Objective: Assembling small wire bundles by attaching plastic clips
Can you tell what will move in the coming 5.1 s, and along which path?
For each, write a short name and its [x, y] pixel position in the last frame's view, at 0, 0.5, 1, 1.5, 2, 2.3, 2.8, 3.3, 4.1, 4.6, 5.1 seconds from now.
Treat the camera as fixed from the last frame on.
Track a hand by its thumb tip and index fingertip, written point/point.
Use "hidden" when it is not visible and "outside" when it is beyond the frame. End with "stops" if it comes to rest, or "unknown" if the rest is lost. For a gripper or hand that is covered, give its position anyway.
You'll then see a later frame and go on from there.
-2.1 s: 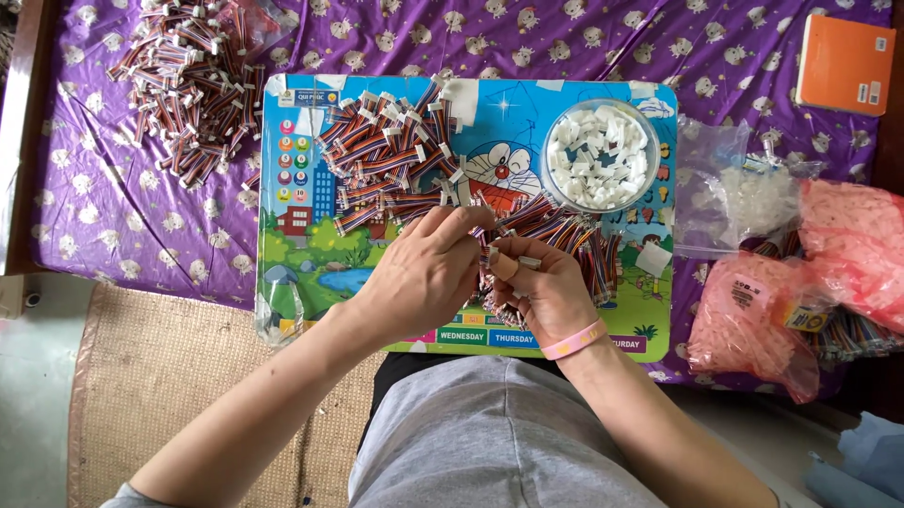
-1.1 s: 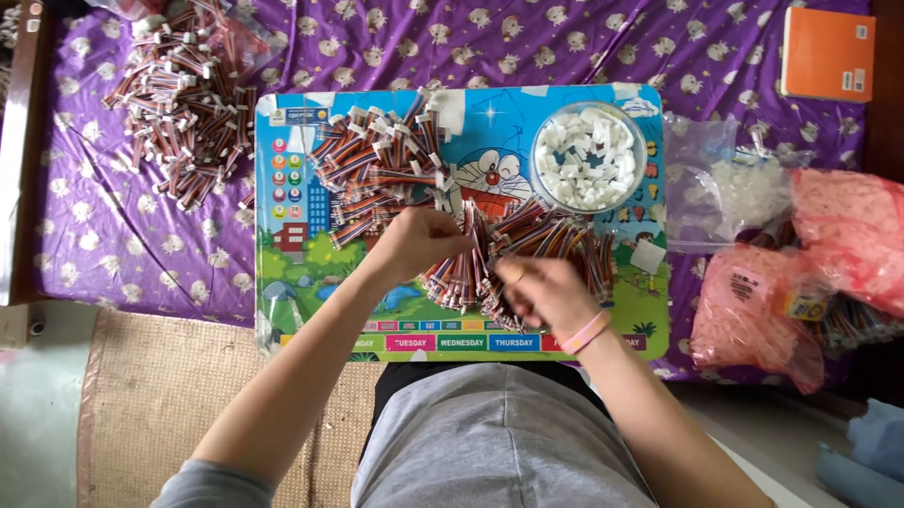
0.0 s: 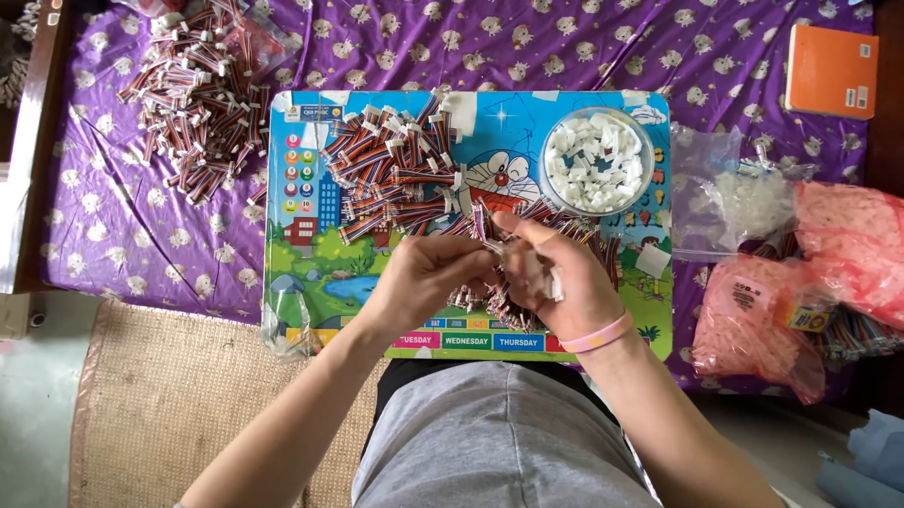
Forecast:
multicolored wire bundle: [483, 254] [483, 278] [492, 286] [495, 293] [492, 290] [491, 283] [487, 280] [485, 275] [480, 271] [470, 265] [475, 263]
white plastic clip: hidden [495, 278] [506, 284] [512, 288] [508, 285] [504, 277] [500, 273] [500, 270] [494, 270] [497, 264] [502, 265]
left hand: [491, 258]/[498, 266] [487, 293]/[494, 305] [505, 302]/[512, 306] [497, 306]/[495, 313] [493, 299]/[493, 304] [491, 290]/[493, 296] [489, 286]/[496, 300] [484, 278]/[489, 300] [479, 272]/[470, 285] [486, 268]/[478, 273] [487, 266]/[474, 271]
right hand: [523, 231]/[496, 227] [502, 260]/[497, 249] [509, 298]/[498, 279] [525, 286]/[507, 271] [515, 287]/[500, 272] [506, 279]/[502, 263] [499, 275]/[491, 262] [498, 273]/[494, 262] [492, 276]/[490, 267] [498, 270]/[495, 255] [500, 271]/[497, 256]

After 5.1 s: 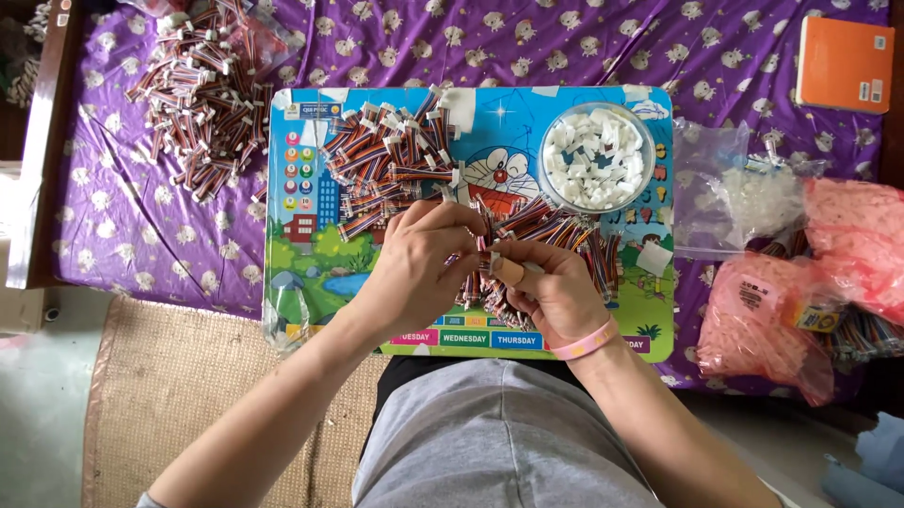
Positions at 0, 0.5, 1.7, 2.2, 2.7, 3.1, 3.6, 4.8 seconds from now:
multicolored wire bundle: hidden hidden hidden [490, 245] [491, 235] [499, 260] [509, 260] [489, 290]
left hand: [477, 261]/[464, 266] [485, 257]/[476, 255] [496, 230]/[470, 239] [486, 227]/[480, 256] [510, 236]/[514, 257] [521, 254]/[523, 268] [509, 261]/[514, 279] [485, 299]/[491, 310]
right hand: [492, 267]/[489, 252] [499, 265]/[497, 249] [535, 229]/[529, 242] [499, 270]/[496, 272] [499, 271]/[498, 270] [521, 228]/[523, 254] [510, 230]/[500, 237] [502, 290]/[486, 275]

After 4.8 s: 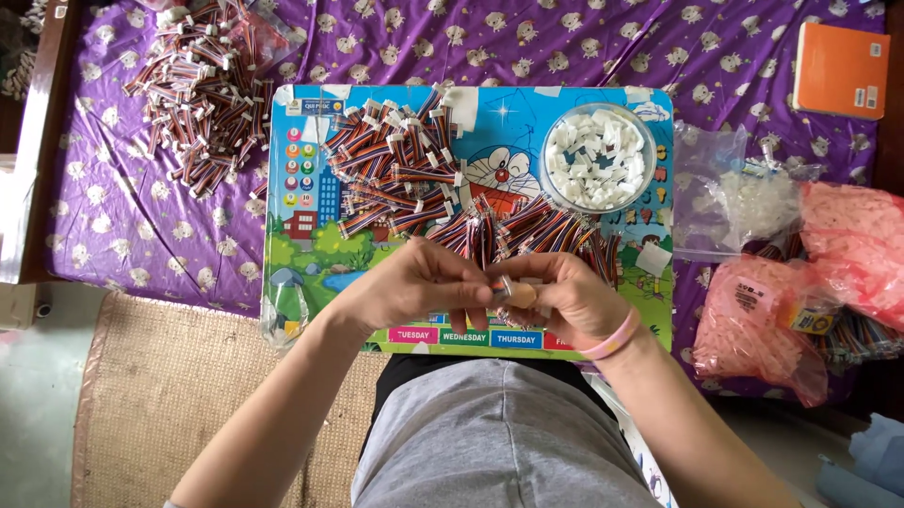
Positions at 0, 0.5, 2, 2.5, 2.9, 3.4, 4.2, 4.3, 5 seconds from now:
multicolored wire bundle: [493, 288] [483, 286] [485, 288] [482, 289] [486, 277] [469, 275] [481, 279] [487, 275] [486, 263]
white plastic clip: [506, 286] [502, 281] [503, 285] [497, 289] [495, 275] [503, 267] [507, 274] [503, 270] [501, 262]
left hand: [490, 296]/[496, 308] [480, 291]/[486, 297] [484, 295]/[484, 297] [484, 289]/[483, 301] [492, 279]/[492, 292] [481, 256]/[486, 278] [485, 270]/[487, 287] [491, 275]/[491, 294] [489, 255]/[488, 268]
right hand: [506, 288]/[490, 273] [513, 284]/[498, 269] [505, 287]/[494, 273] [495, 288]/[493, 275] [498, 280]/[490, 266] [508, 268]/[499, 256] [505, 275]/[501, 264] [506, 273]/[501, 264] [504, 267]/[499, 256]

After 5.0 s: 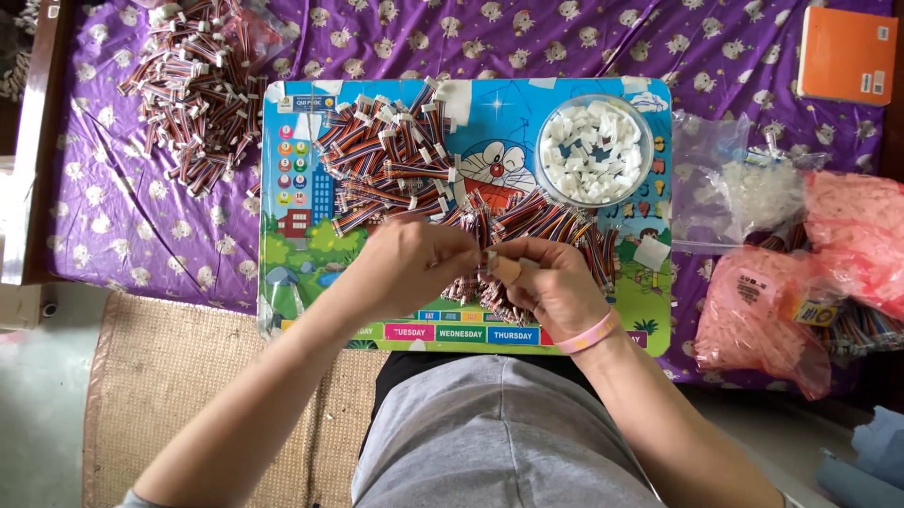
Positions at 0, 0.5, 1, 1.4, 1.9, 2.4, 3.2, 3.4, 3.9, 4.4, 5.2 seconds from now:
multicolored wire bundle: hidden hidden hidden hidden hidden hidden [482, 238] [485, 256] [472, 286] [468, 256] [482, 267]
left hand: [476, 253]/[476, 266] [481, 256]/[470, 260] [485, 256]/[471, 263] [486, 259]/[487, 253] [474, 255]/[474, 262] [498, 234]/[486, 238] [489, 204]/[498, 216] [511, 234]/[512, 260] [512, 268]/[512, 286] [482, 243]/[492, 248] [491, 278]/[501, 283]
right hand: [494, 265]/[489, 253] [491, 260]/[488, 249] [495, 261]/[493, 249] [498, 257]/[496, 245] [491, 250]/[489, 242] [566, 201]/[547, 210] [483, 284]/[485, 291] [524, 231]/[514, 249] [492, 235]/[489, 232] [512, 247]/[492, 225] [501, 259]/[491, 246]

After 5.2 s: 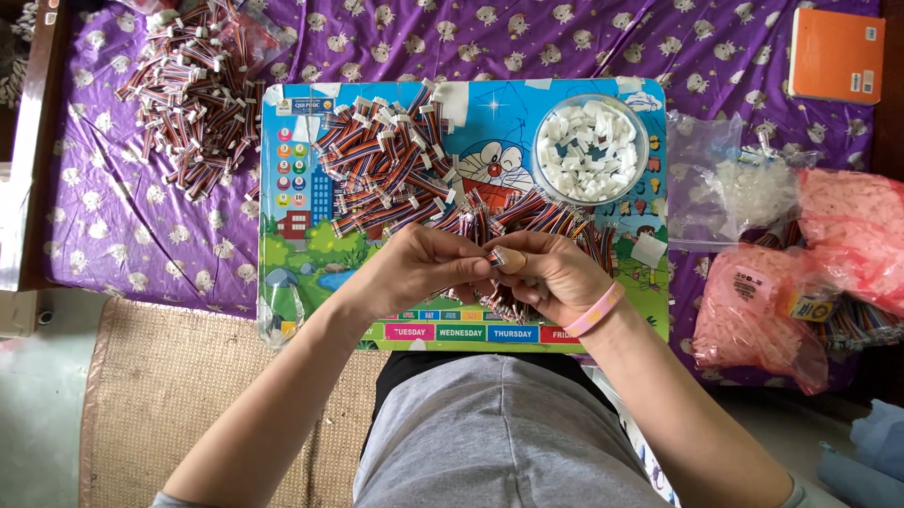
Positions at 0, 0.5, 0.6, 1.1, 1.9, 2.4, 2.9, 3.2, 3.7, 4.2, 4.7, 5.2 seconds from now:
multicolored wire bundle: hidden hidden hidden hidden hidden hidden hidden hidden hidden [492, 237] [509, 233] [509, 222]
left hand: [493, 272]/[503, 277] [490, 266]/[497, 270] [489, 269]/[493, 275] [490, 271]/[489, 276] [486, 277]/[484, 278] [498, 260]/[496, 265] [474, 262]/[476, 275] [478, 253]/[483, 264] [501, 222]/[494, 219] [500, 228]/[498, 234] [503, 214]/[521, 207] [509, 240]/[515, 243]
right hand: [501, 256]/[492, 243] [511, 255]/[501, 243] [516, 252]/[503, 242] [517, 258]/[503, 244] [512, 265]/[503, 249] [498, 258]/[497, 246] [489, 266]/[489, 253] [486, 260]/[485, 253] [603, 176]/[572, 188] [505, 237]/[496, 239] [513, 237]/[503, 248] [492, 262]/[496, 270]

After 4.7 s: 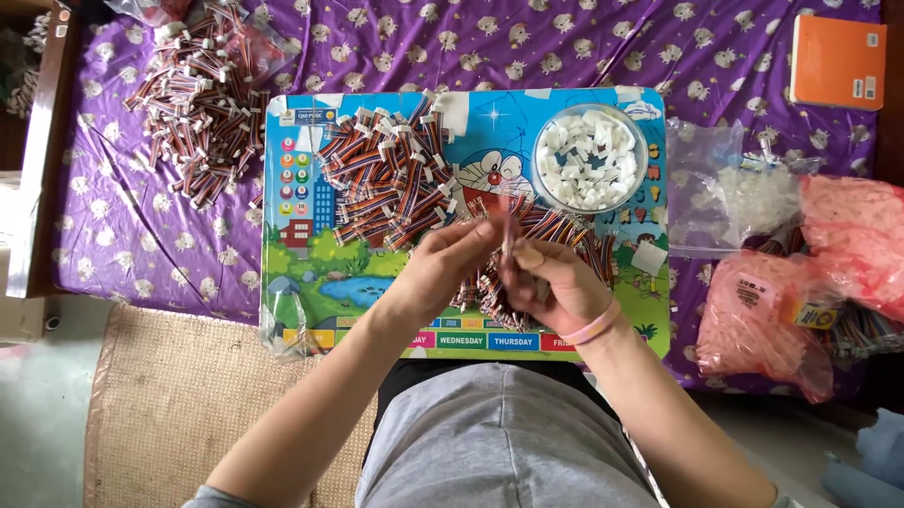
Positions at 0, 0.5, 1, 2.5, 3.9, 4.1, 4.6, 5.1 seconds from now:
multicolored wire bundle: [508, 243] [509, 231] [484, 245] [487, 263] [488, 283] stops
white plastic clip: hidden hidden hidden [502, 258] [505, 278] [505, 279] [502, 283] [502, 286]
left hand: [502, 224]/[521, 217] [508, 249]/[515, 252] [501, 208]/[504, 233] [494, 276]/[502, 278] [487, 292]/[488, 298] [486, 290]/[487, 296] [485, 295]/[487, 304] [484, 295]/[486, 304]
right hand: [512, 246]/[503, 257] [492, 271]/[496, 278] [490, 284]/[490, 286] [509, 257]/[494, 243] [519, 282]/[501, 265] [519, 283]/[500, 265] [518, 290]/[504, 272] [516, 291]/[500, 272]

